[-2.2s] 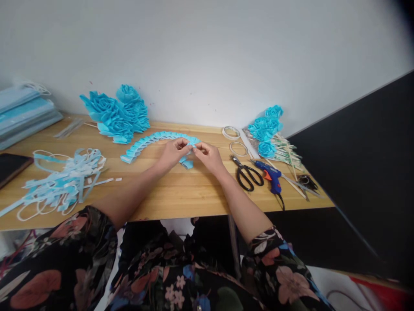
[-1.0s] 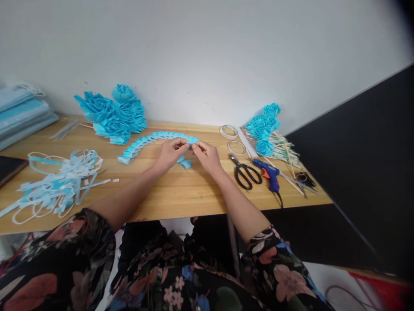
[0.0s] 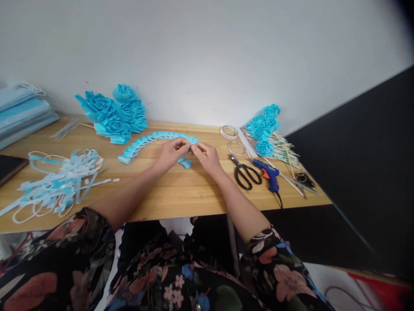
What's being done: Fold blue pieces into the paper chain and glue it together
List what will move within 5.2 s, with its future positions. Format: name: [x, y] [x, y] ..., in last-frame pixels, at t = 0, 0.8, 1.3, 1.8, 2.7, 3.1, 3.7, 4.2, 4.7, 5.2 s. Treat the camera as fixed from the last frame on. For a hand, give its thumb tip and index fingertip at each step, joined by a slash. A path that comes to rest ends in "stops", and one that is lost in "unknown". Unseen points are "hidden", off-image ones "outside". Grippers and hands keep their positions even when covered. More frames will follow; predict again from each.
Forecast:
folded blue petal piece: [191, 145] [191, 146] [189, 144] [188, 142] [189, 148] [186, 146] [190, 137] stops
right hand: [192, 146]/[192, 154] [193, 148]/[191, 153] [159, 124]/[156, 132] [103, 145]/[89, 151] [192, 150]/[193, 155] [188, 148]/[190, 153] [192, 139]/[193, 144] [192, 141]/[190, 145] [190, 142]/[188, 145] [190, 144]/[188, 146]

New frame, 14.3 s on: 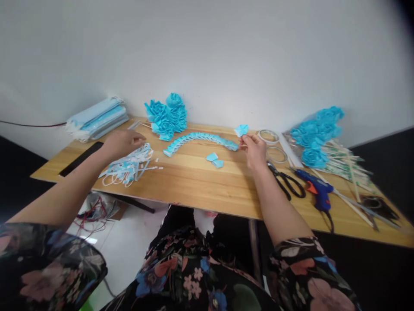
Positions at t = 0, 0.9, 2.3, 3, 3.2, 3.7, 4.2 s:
folded blue petal piece: [241, 130] [253, 132] [237, 145] stops
left hand: [148, 141]/[149, 140] [222, 146]/[228, 149] [224, 145]/[223, 148] [224, 143]/[224, 143] [227, 144]/[230, 145] [226, 147]/[230, 149] [227, 147]/[231, 149]
right hand: [243, 136]/[243, 139] [253, 138]/[253, 140] [240, 149]/[239, 151] [240, 149]/[239, 150] [240, 149]/[239, 150] [241, 149]/[238, 151] [244, 144]/[235, 142]

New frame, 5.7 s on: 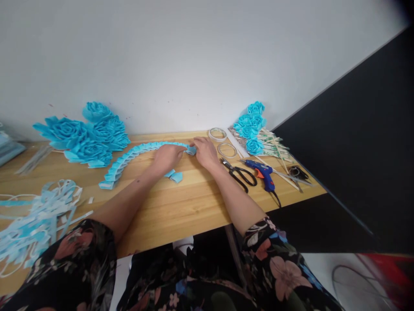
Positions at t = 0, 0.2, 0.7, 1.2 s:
right hand: [199, 148]/[190, 146] [198, 148]/[190, 147] [193, 149]/[188, 151] [205, 142]/[195, 132]

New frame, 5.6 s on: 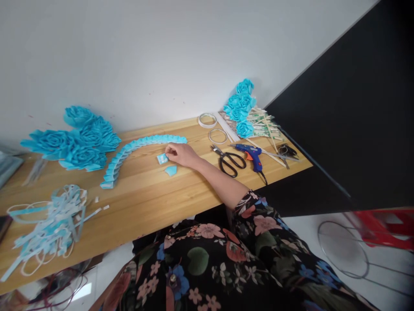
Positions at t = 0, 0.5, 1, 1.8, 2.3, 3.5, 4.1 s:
folded blue petal piece: [162, 159] [164, 156] [163, 153] [164, 153] [158, 148] [159, 152] [161, 150]
right hand: [167, 155]/[167, 155] [169, 154]/[162, 149] [167, 151]/[163, 144] [166, 149]/[163, 140] [162, 152]/[165, 153] [163, 152]/[167, 154] [164, 153]/[163, 154]

